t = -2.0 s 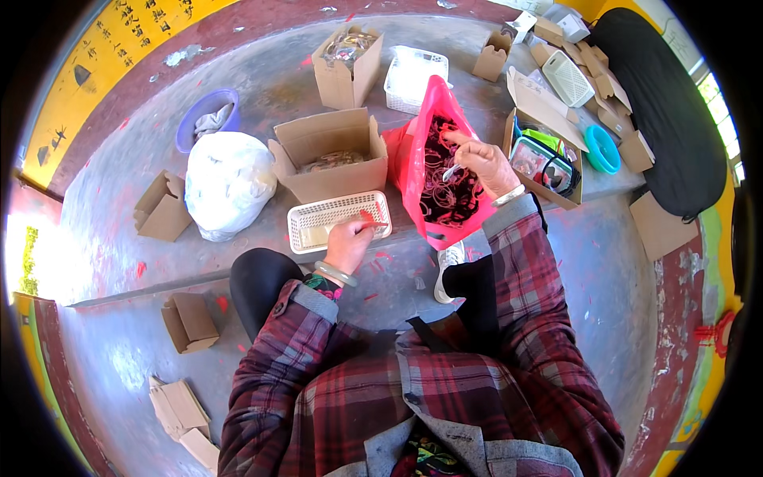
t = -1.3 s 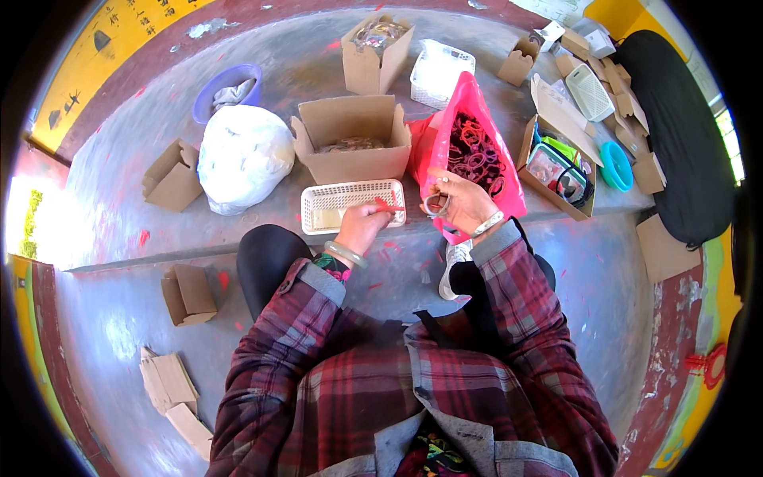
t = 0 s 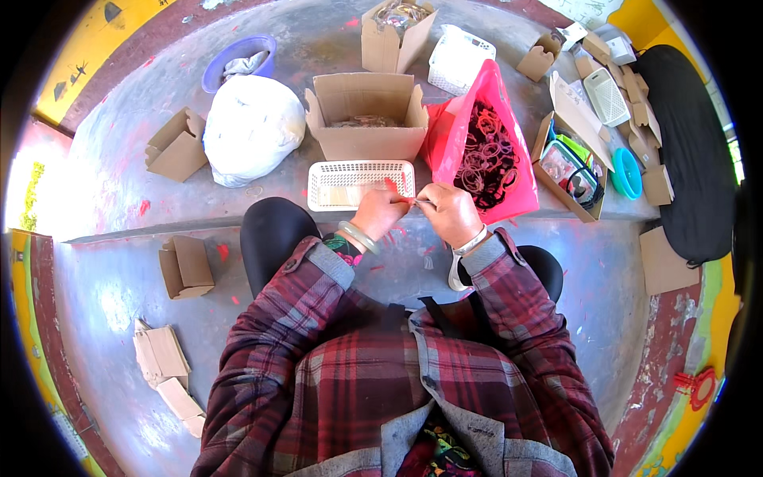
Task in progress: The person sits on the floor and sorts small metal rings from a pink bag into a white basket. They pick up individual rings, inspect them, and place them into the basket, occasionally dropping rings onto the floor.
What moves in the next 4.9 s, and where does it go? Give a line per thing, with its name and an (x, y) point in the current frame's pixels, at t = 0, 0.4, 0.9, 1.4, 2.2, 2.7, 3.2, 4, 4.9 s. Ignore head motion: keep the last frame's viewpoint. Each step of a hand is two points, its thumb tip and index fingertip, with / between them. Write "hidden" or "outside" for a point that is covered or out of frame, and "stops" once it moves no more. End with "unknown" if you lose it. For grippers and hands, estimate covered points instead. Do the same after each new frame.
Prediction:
small clear plastic pouch: (405, 204) (410, 208) (414, 216) (406, 211) (411, 206) (408, 203) (394, 170) (386, 176) (392, 177)
small bunch of elastic rings: (426, 204) (425, 207) (424, 209) (422, 195) (422, 191) (421, 198) (411, 181) (395, 187) (398, 187)
left hand: (408, 206)/(405, 205) (410, 209)/(412, 205) (415, 204)/(421, 212) (405, 192)/(417, 201) (408, 191)/(420, 196) (413, 196)/(418, 201) (400, 171)/(404, 154) (379, 158)/(397, 157) (386, 165)/(399, 162)
right hand: (422, 201)/(425, 198) (422, 205)/(427, 202) (425, 211)/(421, 205) (425, 203)/(427, 173) (430, 209)/(421, 200) (422, 216)/(420, 216) (418, 179)/(423, 189) (420, 217)/(393, 186) (421, 212)/(404, 181)

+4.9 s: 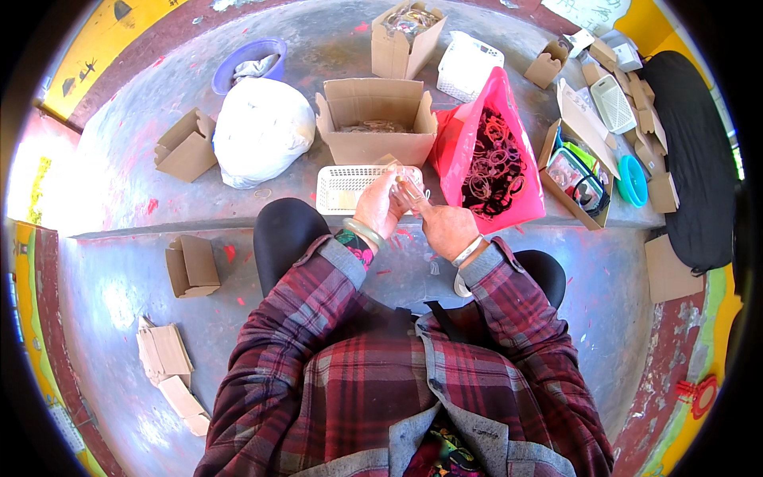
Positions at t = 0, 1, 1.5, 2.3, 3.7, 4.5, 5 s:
small clear plastic pouch: (401, 182) (399, 189) (404, 192) (404, 194) (426, 206) (427, 207) (433, 205)
small bunch of elastic rings: (407, 192) (404, 196) (409, 199) (409, 201) (432, 205) stops
left hand: (395, 170)/(408, 167) (395, 169)/(407, 170) (401, 175)/(414, 171) (404, 177)/(413, 172) (421, 194)/(417, 163) (433, 212)/(434, 209) (429, 202)/(439, 199)
right hand: (429, 217)/(413, 187) (427, 223)/(406, 193) (429, 220)/(410, 191) (423, 224)/(408, 199) (459, 197)/(456, 196) (443, 203)/(439, 194) (446, 196)/(448, 191)

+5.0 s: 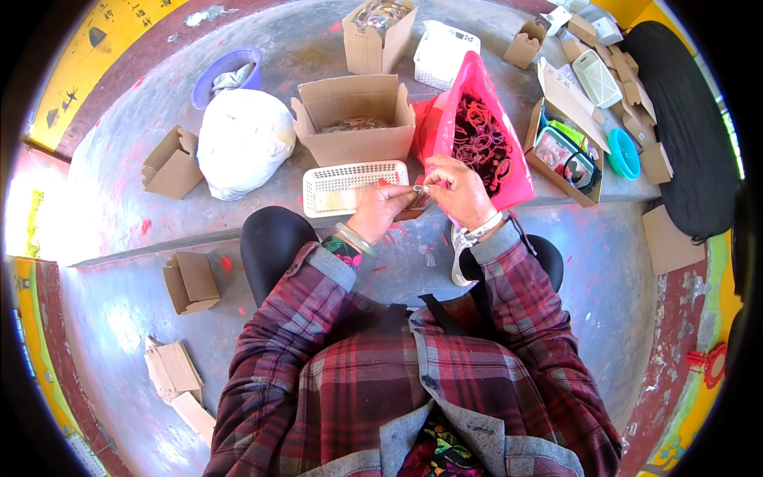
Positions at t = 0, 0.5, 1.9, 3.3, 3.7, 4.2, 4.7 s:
small clear plastic pouch: (417, 198) (419, 198) (402, 208) (402, 196) (406, 198) stops
small bunch of elastic rings: (418, 197) (420, 199) (404, 208) (405, 194) (406, 199) stops
left hand: (413, 195)/(424, 190) (414, 197)/(424, 188) (402, 190)/(411, 180) (393, 180)/(406, 179) (395, 181)/(409, 179) stops
right hand: (430, 188)/(431, 182) (436, 189)/(439, 186) (417, 197)/(420, 193) (421, 197)/(415, 171) (427, 191)/(419, 177) (426, 187)/(423, 173) (424, 195)/(421, 180)

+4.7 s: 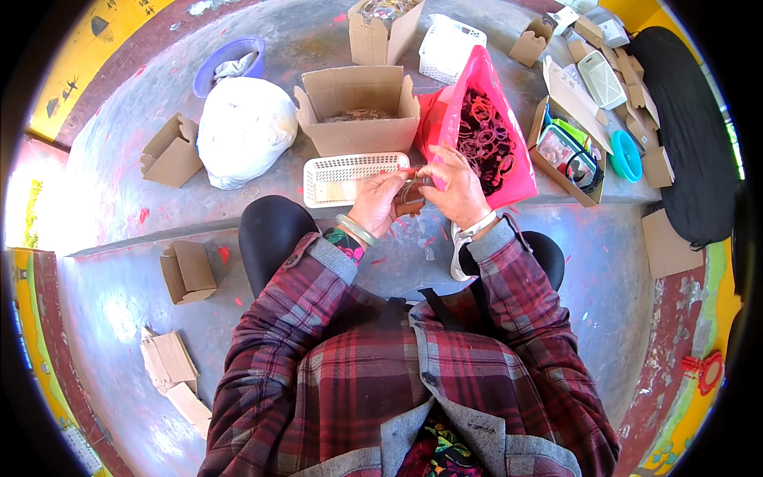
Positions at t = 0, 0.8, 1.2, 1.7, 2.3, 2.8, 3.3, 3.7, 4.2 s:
left hand: (401, 174)/(418, 171) (412, 185)/(422, 175) (410, 185)/(420, 173) (414, 183)/(423, 178) (414, 188)/(422, 180) (405, 180)/(409, 176) (399, 176)/(407, 174) stops

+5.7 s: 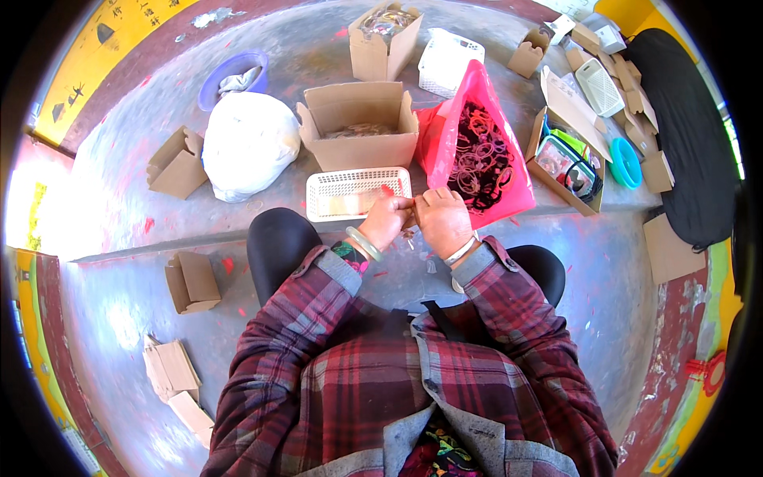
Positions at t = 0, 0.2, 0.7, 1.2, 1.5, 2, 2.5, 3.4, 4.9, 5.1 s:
small bunch of elastic rings: (409, 230) hidden hidden hidden hidden hidden (413, 219) (412, 231) (418, 216) (418, 219)
thin red backing strip: hidden hidden hidden hidden hidden hidden (419, 196) hidden (567, 274) (561, 279)
left hand: (414, 214)/(424, 211) (411, 221)/(421, 218) (409, 221)/(418, 218) (410, 222)/(417, 224) (409, 221)/(415, 225) (408, 219)/(415, 222) (407, 200)/(419, 197) (415, 217)/(424, 214) (404, 199)/(415, 196) (403, 200)/(414, 198)
right hand: (421, 209)/(425, 208) (419, 217)/(422, 213) (420, 221)/(423, 220) (420, 222)/(423, 220) (418, 222)/(421, 219) (419, 221)/(422, 218) (437, 195)/(435, 188) (422, 214)/(425, 211) (571, 275)/(569, 271) (566, 284)/(565, 277)

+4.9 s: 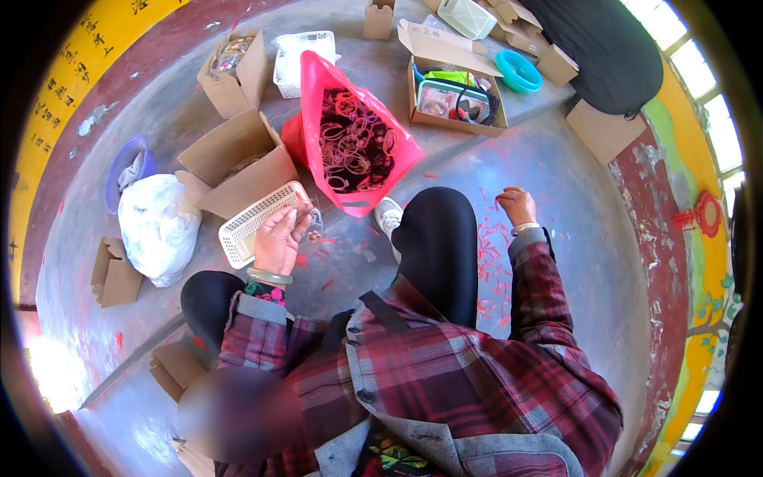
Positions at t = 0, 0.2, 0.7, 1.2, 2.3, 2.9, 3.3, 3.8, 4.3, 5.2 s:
right hand: (502, 200)/(499, 197) (504, 210)/(499, 205) (500, 221)/(506, 219) (530, 212)/(524, 209) (312, 202)/(311, 199) (315, 208)/(313, 203) (316, 209)/(308, 204) (321, 212)/(308, 213) (322, 210)/(309, 213) (319, 200)/(316, 201)

